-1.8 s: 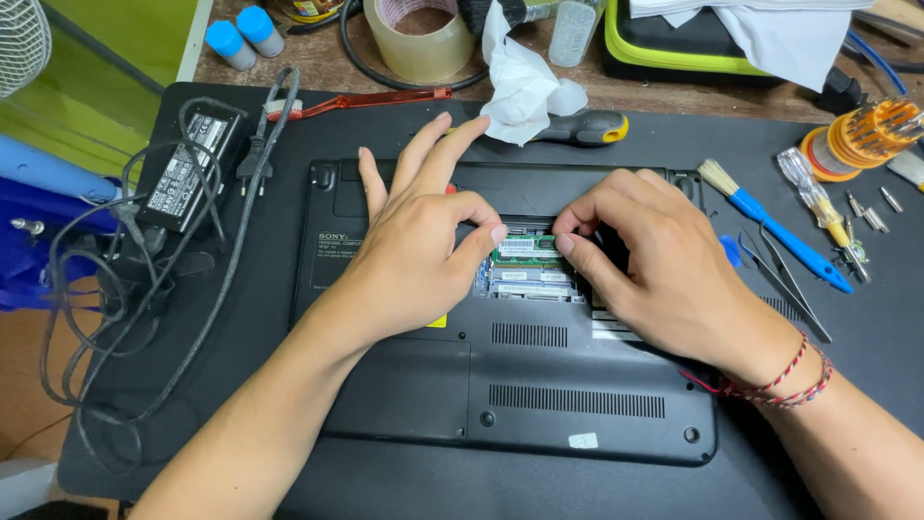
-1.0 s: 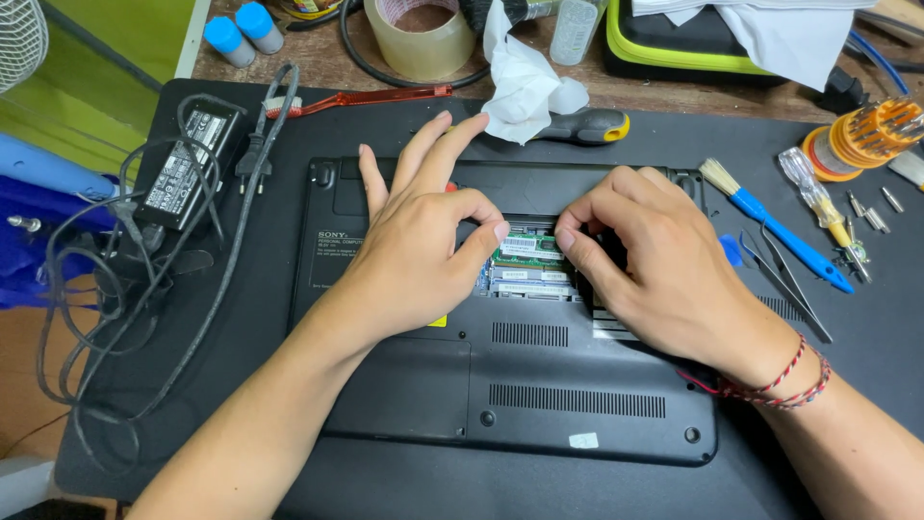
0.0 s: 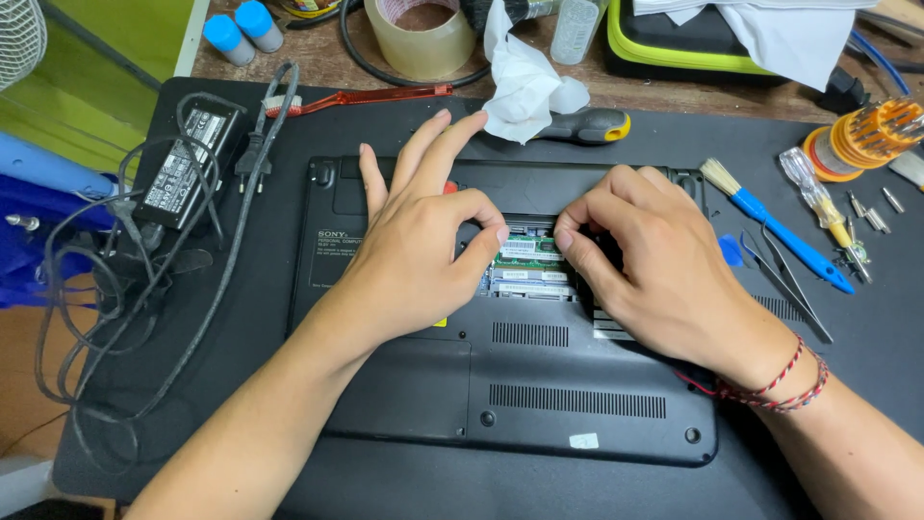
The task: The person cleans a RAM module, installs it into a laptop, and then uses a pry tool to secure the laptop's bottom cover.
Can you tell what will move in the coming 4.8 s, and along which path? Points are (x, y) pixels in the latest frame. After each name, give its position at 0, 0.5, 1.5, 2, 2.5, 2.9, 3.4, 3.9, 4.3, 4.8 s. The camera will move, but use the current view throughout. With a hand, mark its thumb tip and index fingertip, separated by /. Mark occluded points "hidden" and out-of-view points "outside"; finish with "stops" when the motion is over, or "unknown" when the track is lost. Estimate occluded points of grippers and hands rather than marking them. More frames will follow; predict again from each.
green RAM module: (530, 250) (529, 250) (527, 250) (527, 252) (527, 252) (532, 241) (536, 228) (546, 238) (547, 238) (539, 250)
left hand: (490, 237)/(494, 258) (495, 235)/(499, 249) (496, 241)/(496, 247) (496, 249)/(492, 245) (500, 237)/(486, 246) (496, 234)/(486, 233) (467, 260)/(493, 273) (469, 256)/(488, 259) (475, 255)/(485, 260) (478, 256)/(482, 260)
right hand: (566, 235)/(566, 243) (563, 246)/(560, 243) (560, 248)/(546, 235) (550, 250)/(546, 240) (544, 234)/(547, 244) (551, 233)/(558, 240) (557, 211)/(564, 228) (561, 218)/(568, 238) (561, 218)/(567, 240) (551, 235)/(555, 248)

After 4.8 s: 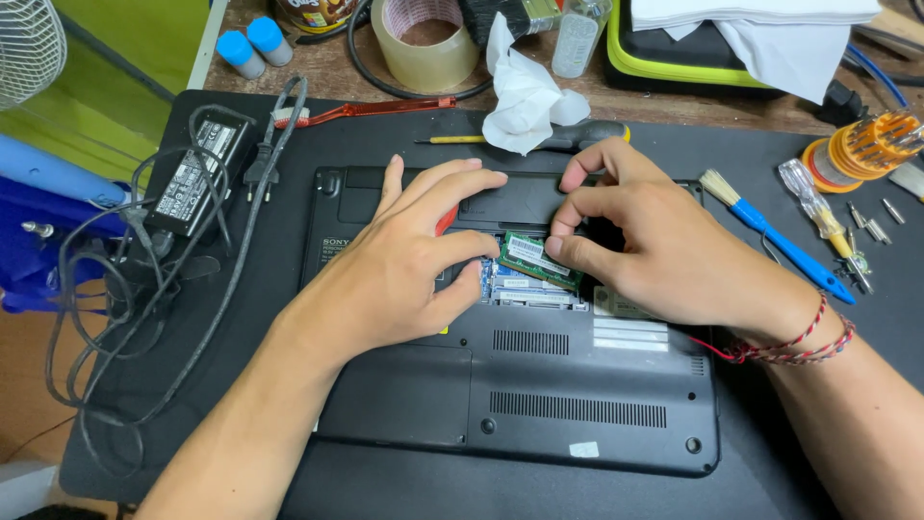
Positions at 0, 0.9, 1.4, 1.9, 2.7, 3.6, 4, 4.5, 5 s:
green RAM module: (540, 260) (534, 247) (536, 242) (535, 242) (555, 196) (527, 261) (521, 237) (541, 200) (546, 172)
left hand: (480, 266)/(484, 270) (473, 257)/(486, 245) (481, 263)/(497, 236) (482, 264)/(496, 240) (479, 250)/(490, 230) (514, 278)/(501, 267) (505, 259)/(469, 277) (474, 212)/(470, 236) (467, 201)/(458, 213)
right hand: (552, 246)/(556, 258) (551, 228)/(553, 240) (553, 226)/(556, 236) (551, 228)/(559, 233) (578, 179)/(592, 203) (542, 243)/(551, 237) (545, 231)/(542, 231) (572, 194)/(563, 191) (583, 181)/(581, 193)

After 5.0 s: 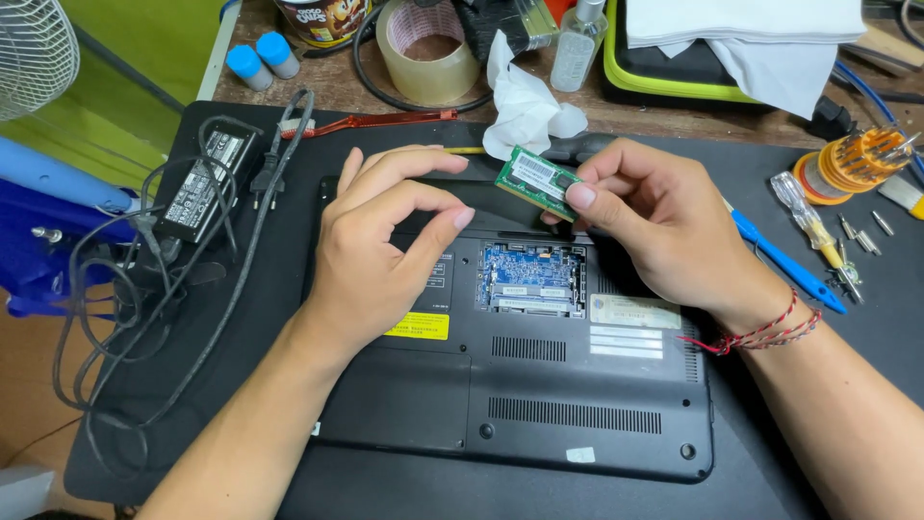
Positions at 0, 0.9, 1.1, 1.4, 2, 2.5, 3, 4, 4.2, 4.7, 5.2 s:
green RAM module: (541, 183) (535, 204) (531, 208) (517, 220) (354, 136) (334, 147) (349, 150) (365, 155) stops
black Sony laptop: (507, 322) (507, 322) (507, 322) (507, 322) (507, 322) (507, 322) (507, 322) (507, 322) (507, 322) (507, 322) (480, 307)
left hand: (464, 211)/(456, 223) (462, 212)/(455, 222) (454, 204)/(450, 227) (396, 171)/(398, 173) (146, 93)/(209, 134) (271, 168)/(274, 153) (264, 149)/(281, 151) (370, 178)/(343, 209) (405, 209)/(392, 208) (482, 270)/(464, 262) (647, 493)/(677, 419)
right hand: (576, 193)/(575, 204) (570, 200)/(571, 209) (568, 203)/(569, 209) (553, 213)/(546, 207) (391, 131)/(392, 133) (368, 125)/(369, 142) (378, 130)/(384, 135) (608, 214)/(607, 214) (664, 241)/(665, 257) (715, 290)/(708, 294) (758, 308)/(749, 309)

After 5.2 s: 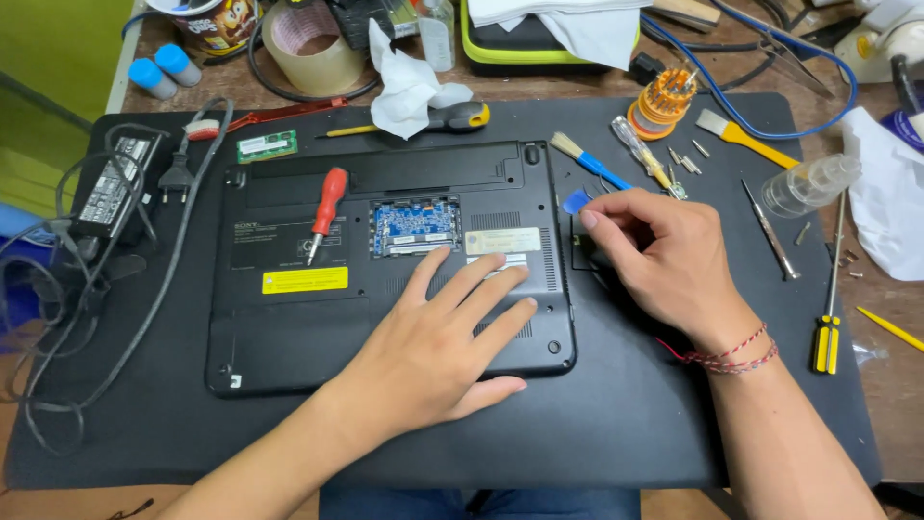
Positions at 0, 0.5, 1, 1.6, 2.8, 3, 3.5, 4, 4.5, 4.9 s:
black Sony laptop: (393, 266) (384, 263) (350, 255) (349, 250) (347, 250) (346, 250) (348, 247) stops
metal tweezers: hidden (608, 191) (608, 191) (618, 198) (640, 183) (644, 173) (676, 181) stops
left hand: (522, 382)/(526, 308) (558, 375)/(559, 333) (523, 369)/(528, 332) (522, 362)/(531, 326) (509, 375)/(527, 283) (509, 376)/(527, 261) (513, 375)/(527, 278) (516, 370)/(529, 281) (513, 371)/(524, 292) (510, 364)/(521, 303)
right hand: (591, 217)/(588, 220) (613, 205)/(611, 207) (608, 211)/(607, 216) (613, 211)/(624, 187) (658, 180)/(645, 165) (622, 186)/(629, 162) (558, 216)/(585, 199) (561, 218)/(576, 200) (599, 195)/(574, 180) (591, 196)/(593, 179)

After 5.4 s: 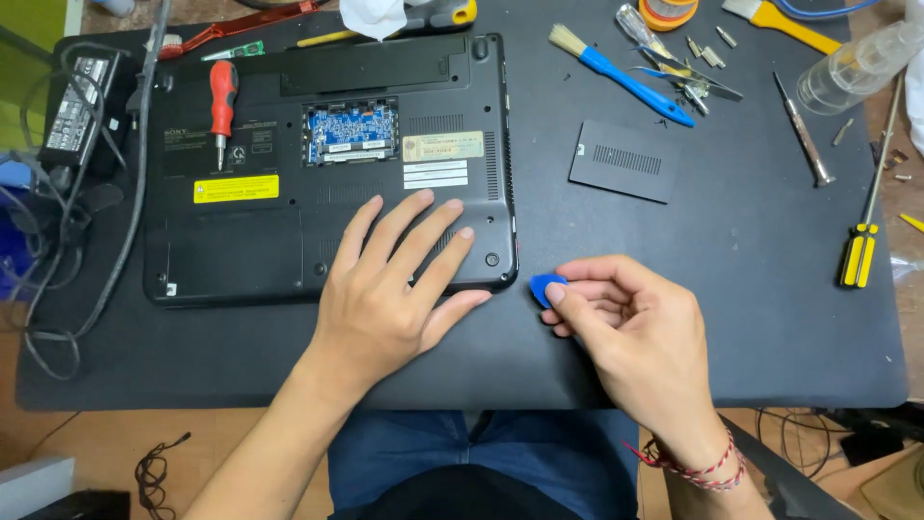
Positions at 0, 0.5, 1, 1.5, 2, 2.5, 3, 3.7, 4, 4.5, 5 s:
blue triangular pry pick: (547, 290) (529, 293) (500, 309) (484, 308) (506, 309) (504, 297) (507, 301) (509, 297) (508, 296) (512, 292) (528, 263)
left hand: (494, 285)/(466, 239) (458, 271)/(463, 257) (463, 286)/(459, 269) (466, 292)/(455, 270) (471, 291)/(458, 271) (485, 284)/(479, 251) (504, 91)/(463, 37) (495, 60)/(442, 35) stops
right hand: (555, 287)/(558, 275) (535, 294)/(534, 273) (502, 311)/(518, 314) (492, 310)/(506, 321) (514, 308)/(529, 323) (514, 298)/(527, 316) (518, 296)/(529, 308) (527, 295)/(535, 309) (528, 295)/(532, 313) (533, 293)/(537, 310) (545, 255)/(555, 283)

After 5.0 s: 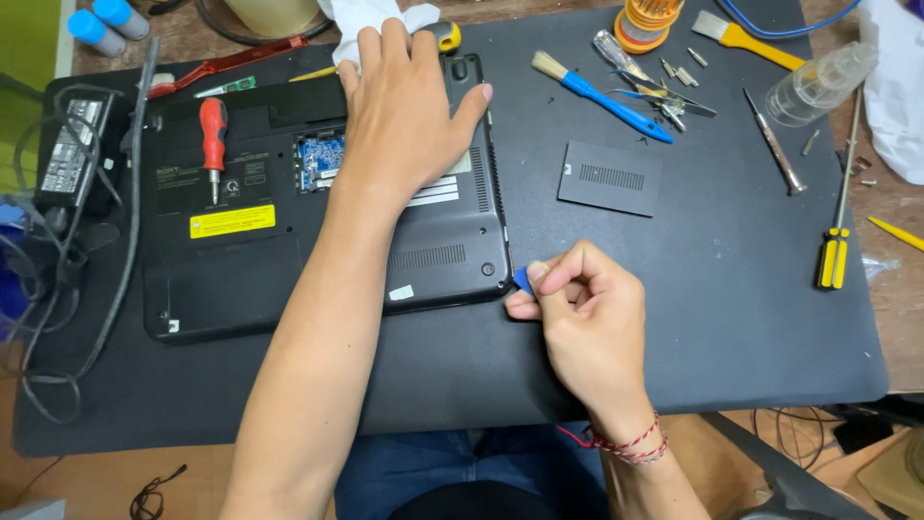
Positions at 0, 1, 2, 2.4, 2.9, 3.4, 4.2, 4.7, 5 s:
blue triangular pry pick: (524, 279) (524, 281) (523, 283) (525, 284) (530, 275) (531, 270) (525, 199) (518, 210) (514, 205)
right hand: (540, 269)/(552, 297) (526, 269)/(524, 277) (526, 273)/(521, 282) (521, 266)/(515, 273) (527, 270)/(520, 267) (529, 266)/(526, 272) (521, 198)/(529, 195) (518, 200)/(523, 205) (513, 192)/(518, 198)

